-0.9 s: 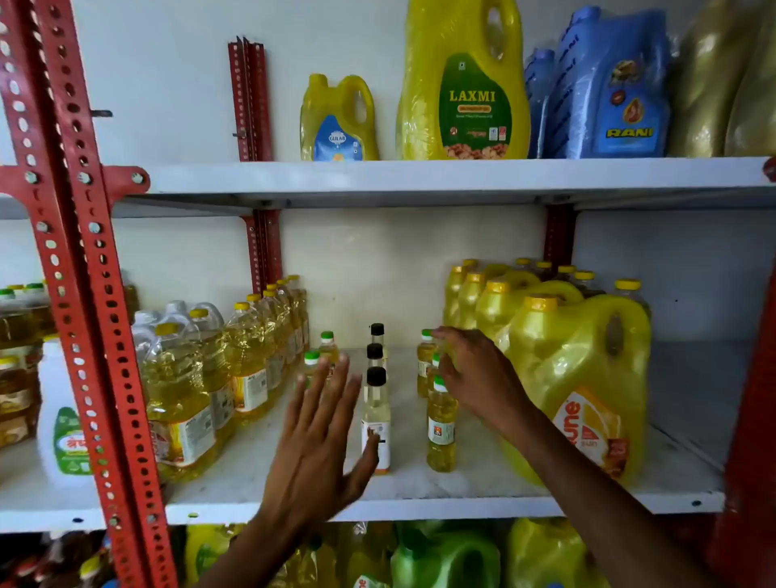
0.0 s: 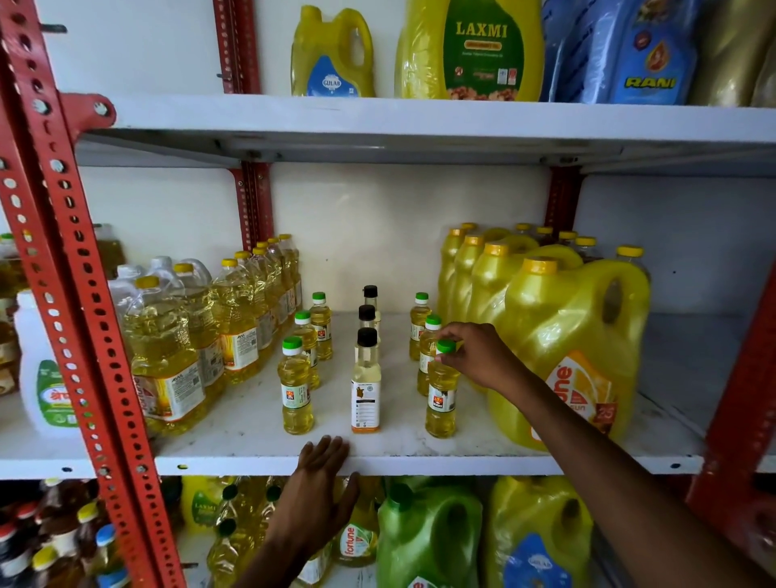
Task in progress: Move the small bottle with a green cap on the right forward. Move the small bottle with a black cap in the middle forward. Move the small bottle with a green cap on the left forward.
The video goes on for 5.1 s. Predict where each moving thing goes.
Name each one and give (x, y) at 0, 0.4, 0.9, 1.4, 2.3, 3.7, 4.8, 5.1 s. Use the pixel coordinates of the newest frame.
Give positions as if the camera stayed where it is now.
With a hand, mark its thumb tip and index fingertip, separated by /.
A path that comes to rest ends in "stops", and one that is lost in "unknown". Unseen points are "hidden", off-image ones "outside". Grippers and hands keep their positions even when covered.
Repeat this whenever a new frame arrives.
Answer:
small green-capped oil bottle: (441, 390) (440, 395) (446, 405) (445, 405) (430, 401) stops
small black-capped bottle: (365, 383) (365, 383) (365, 383) (365, 383) (365, 385) (360, 402) stops
left hand: (360, 475)/(348, 436) (360, 473)/(347, 433) (359, 474)/(346, 434) (359, 478)/(347, 433) (323, 492)/(319, 441) (323, 488)/(315, 440) (266, 479)/(256, 437) (267, 479)/(256, 434)
right hand: (438, 360)/(436, 337) (445, 364)/(435, 344) (447, 371)/(436, 352) (447, 372)/(437, 351) (356, 344)/(362, 330) (346, 364)/(351, 345) (288, 349)/(281, 338) (274, 348)/(284, 337)

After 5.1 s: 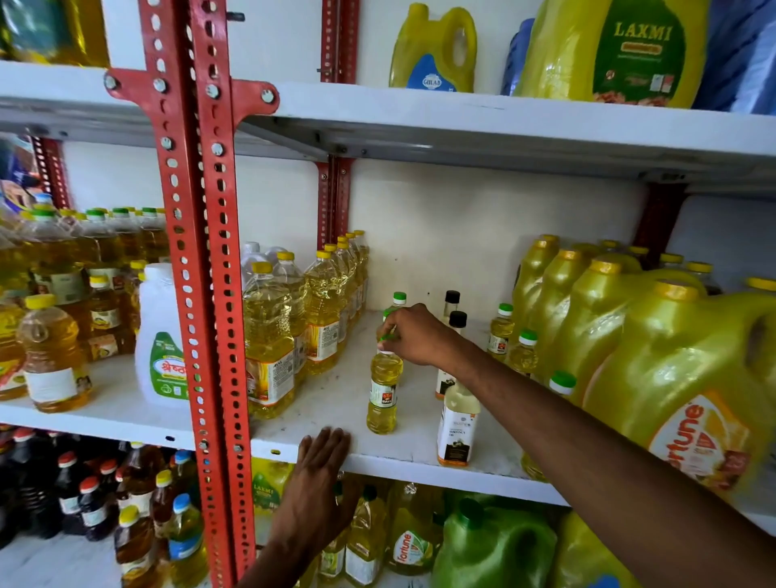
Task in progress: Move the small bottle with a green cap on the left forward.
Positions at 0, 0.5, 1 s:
small green-capped oil bottle: (384, 387) (385, 394) (380, 404)
right hand: (377, 346)/(383, 336) (376, 355)/(382, 343) (369, 361)/(377, 350)

